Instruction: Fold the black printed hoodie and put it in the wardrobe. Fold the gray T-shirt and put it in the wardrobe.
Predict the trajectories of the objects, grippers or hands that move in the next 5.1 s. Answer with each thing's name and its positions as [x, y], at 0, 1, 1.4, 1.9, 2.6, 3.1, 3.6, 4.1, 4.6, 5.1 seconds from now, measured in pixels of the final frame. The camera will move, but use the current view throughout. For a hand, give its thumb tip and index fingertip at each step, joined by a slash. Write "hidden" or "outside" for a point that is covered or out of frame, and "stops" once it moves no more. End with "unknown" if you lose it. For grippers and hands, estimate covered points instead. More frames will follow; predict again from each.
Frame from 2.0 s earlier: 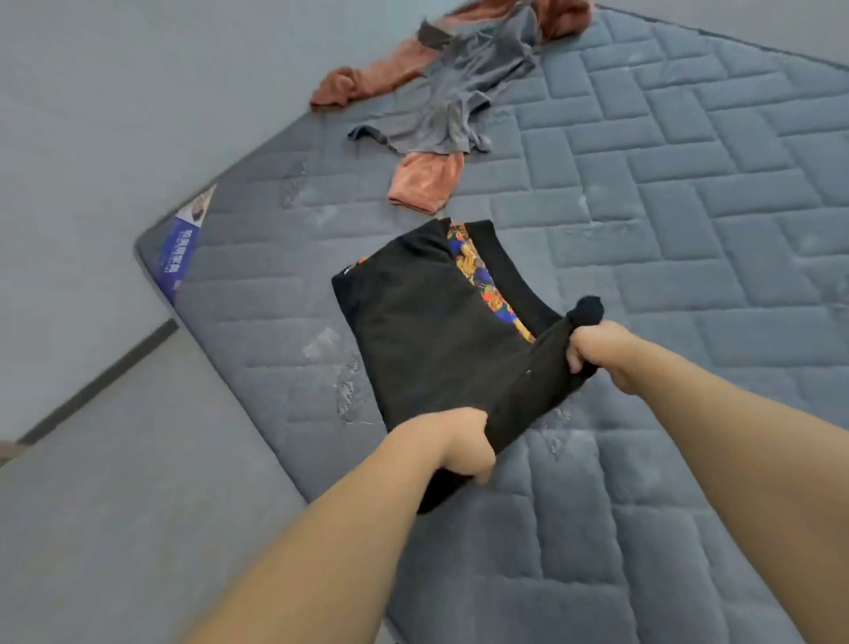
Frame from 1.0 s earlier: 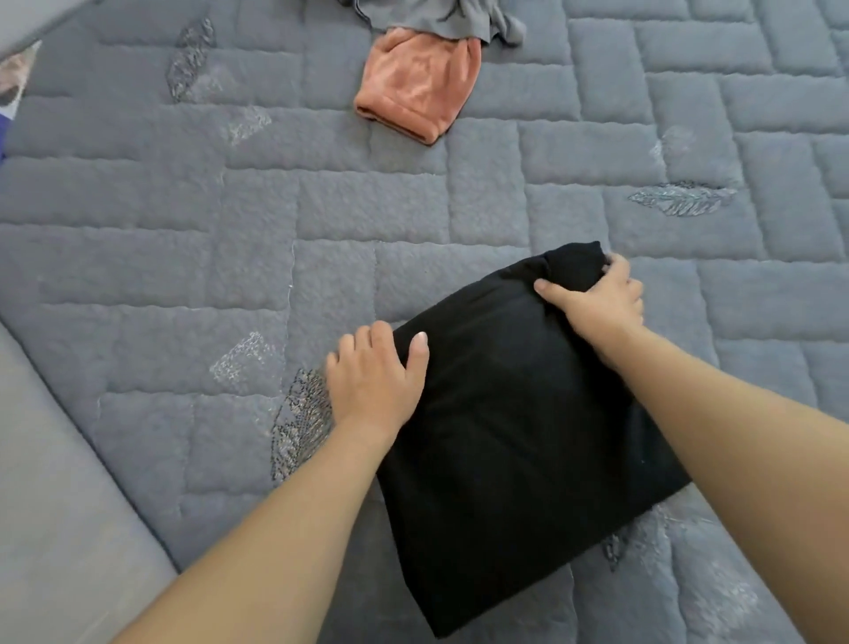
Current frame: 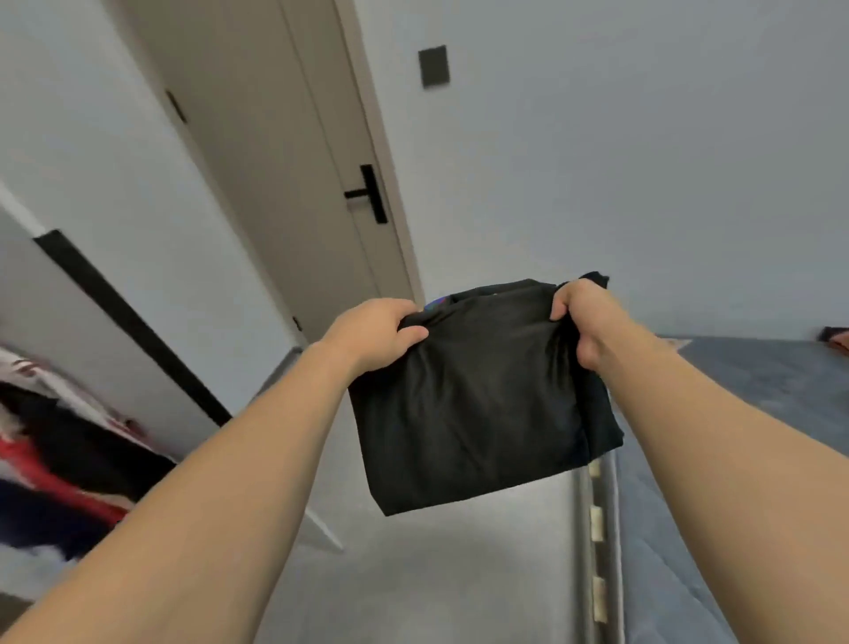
black printed hoodie: [484, 396] outside outside outside outside outside outside outside stops
left hand: [425, 327]/[415, 335] outside unknown
right hand: [552, 320]/[551, 302] outside outside outside outside outside outside outside outside outside

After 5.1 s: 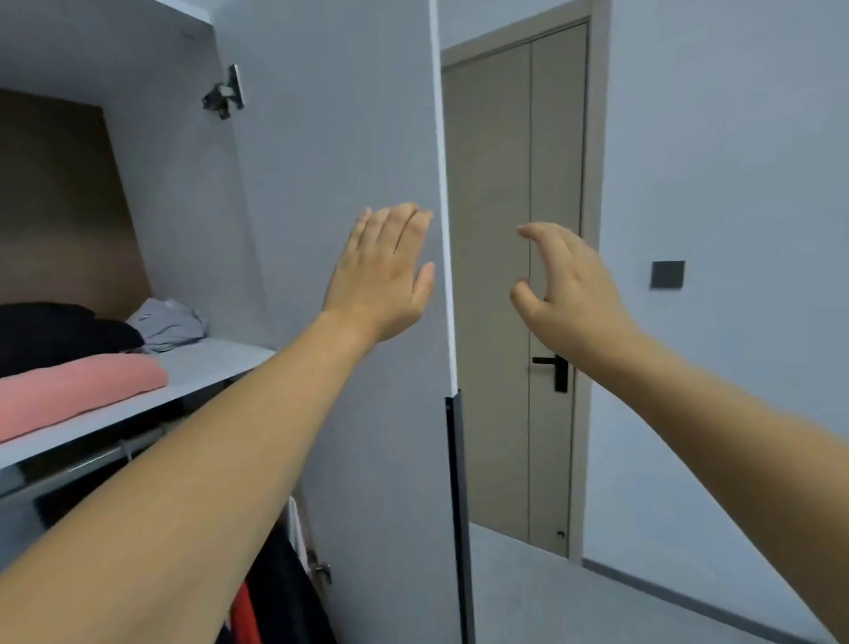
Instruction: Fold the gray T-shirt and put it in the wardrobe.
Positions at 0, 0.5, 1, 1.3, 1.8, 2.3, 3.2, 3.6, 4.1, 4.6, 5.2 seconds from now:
left hand: [425, 266]/[419, 217] [750, 326]/[746, 282] outside outside outside outside outside outside outside outside outside
right hand: [523, 280]/[524, 229] outside outside outside outside outside outside outside outside outside unknown

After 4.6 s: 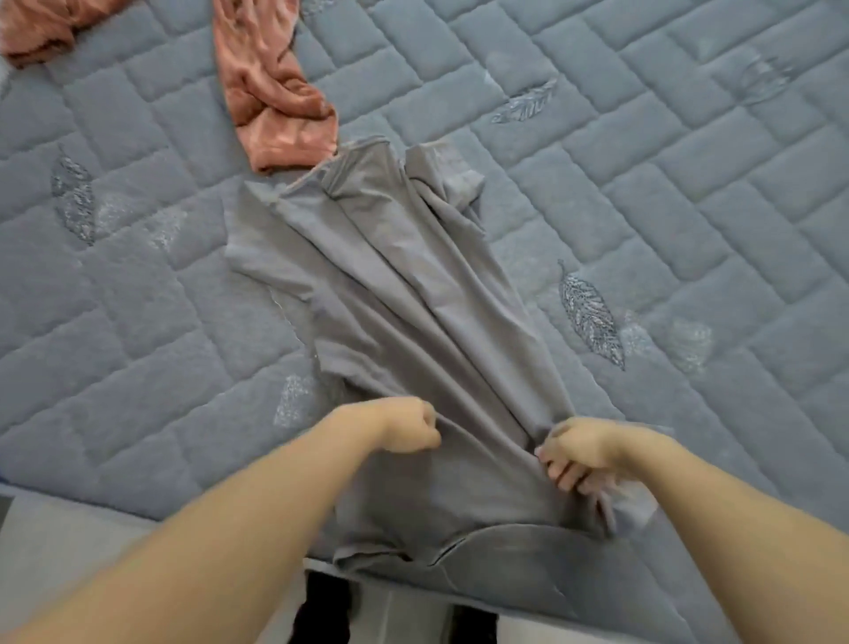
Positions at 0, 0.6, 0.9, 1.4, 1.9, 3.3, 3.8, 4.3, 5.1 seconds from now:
gray T-shirt: [424, 359] [424, 342] [408, 323] [429, 317] [443, 320] [468, 248] [477, 292] [475, 287] [475, 347]
left hand: [432, 439]/[423, 444] [290, 244]/[249, 255] [250, 247]/[234, 257] [284, 257]/[240, 215] [331, 201]/[307, 175] [407, 130]/[381, 95] [492, 184]/[464, 148] [490, 181]/[463, 146] [501, 178]/[473, 143]
right hand: [539, 460]/[547, 474] [481, 222]/[485, 246] [441, 175]/[445, 179] [539, 219]/[571, 232] [496, 186]/[519, 139] [499, 131]/[515, 110] [601, 161]/[604, 153] [645, 130]/[673, 125] [578, 179]/[599, 141]

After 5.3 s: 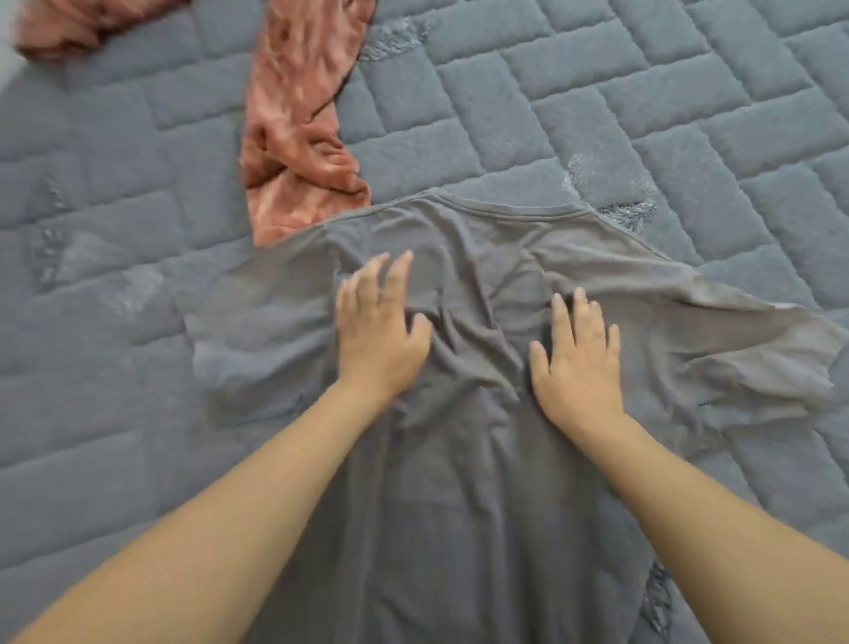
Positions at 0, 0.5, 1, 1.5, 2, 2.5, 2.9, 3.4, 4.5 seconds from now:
gray T-shirt: [464, 478] [464, 480] [453, 493] [463, 458] [460, 428] [461, 449] [461, 449] [463, 427] [477, 470]
left hand: [417, 316]/[398, 257] [129, 298]/[136, 303] [337, 559]/[346, 562] outside outside [426, 509]/[415, 438] [437, 356]/[425, 298] [434, 215]/[421, 185] [454, 306]/[452, 265]
right hand: [536, 344]/[561, 296] [343, 346]/[352, 300] [570, 588]/[651, 613] outside outside [504, 514]/[522, 454] [511, 314]/[549, 275] [569, 229]/[588, 209] [559, 317]/[579, 280]

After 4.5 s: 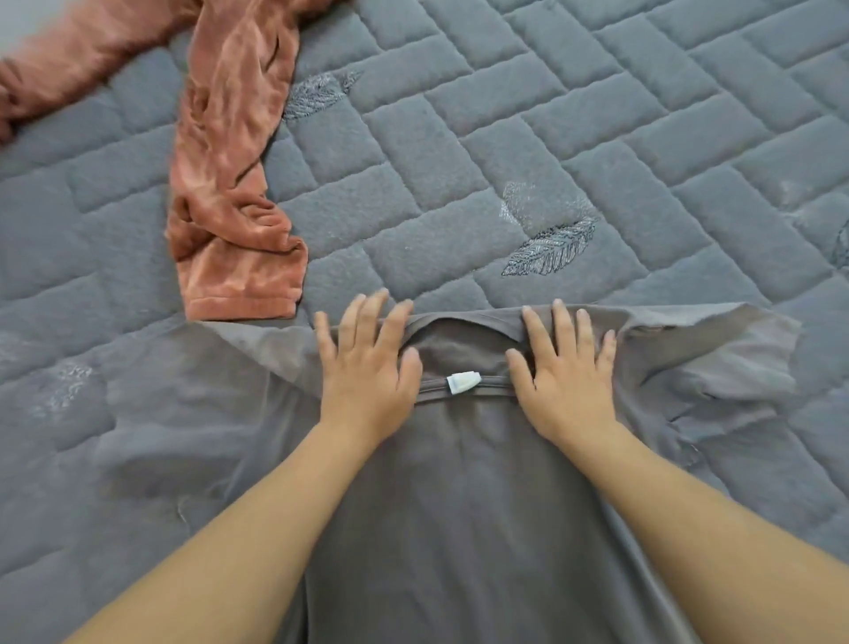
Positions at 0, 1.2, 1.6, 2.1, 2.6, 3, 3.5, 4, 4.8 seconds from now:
gray T-shirt: [464, 518] [433, 580] [437, 576] [449, 562] [451, 548] [451, 548] [483, 515] [520, 569] [492, 572]
left hand: [406, 355]/[399, 311] [240, 418]/[217, 366] [171, 451]/[171, 454] [366, 365]/[344, 325] [387, 377]/[356, 324] [443, 372]/[434, 319] [660, 287]/[657, 277] [703, 298]/[726, 295] [530, 356]/[538, 321]
right hand: [516, 350]/[532, 308] [352, 399]/[376, 349] [310, 406]/[329, 358] [479, 397]/[504, 350] [476, 396]/[500, 346] [626, 397]/[654, 368] [695, 392]/[715, 398] [774, 497]/[754, 474] [571, 414]/[593, 360]

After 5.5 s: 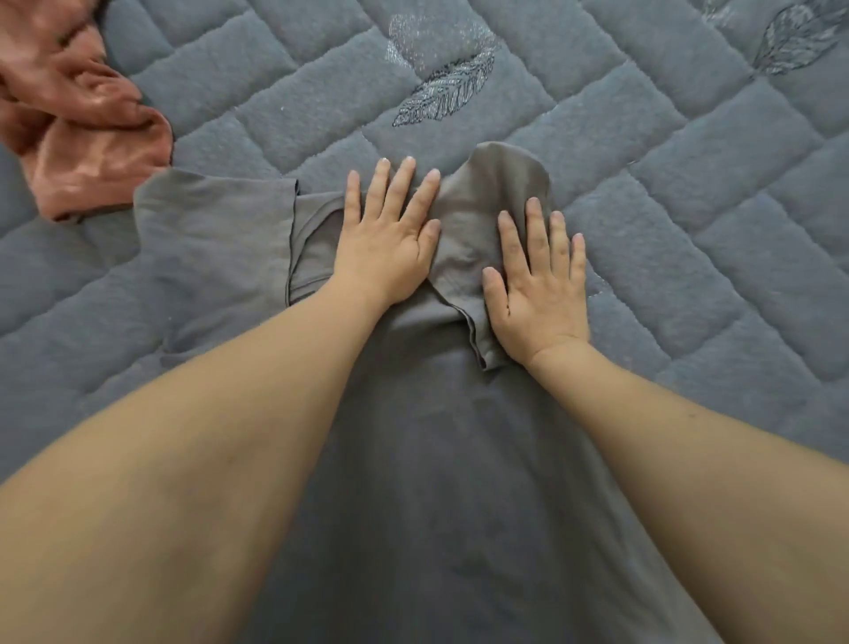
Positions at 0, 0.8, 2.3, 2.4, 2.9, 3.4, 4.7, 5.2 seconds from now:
gray T-shirt: [431, 438] [404, 435] [374, 325] [374, 325] [374, 325] [355, 329] hidden [352, 486]
left hand: [433, 225]/[431, 176] outside/[457, 614] [263, 226]/[230, 195] [263, 225]/[230, 194] [268, 214]/[233, 184] [199, 339]/[172, 350] unknown
right hand: [488, 271]/[507, 217] outside [437, 201]/[461, 166] [440, 200]/[464, 165] [445, 199]/[452, 186] [225, 215]/[267, 195] unknown

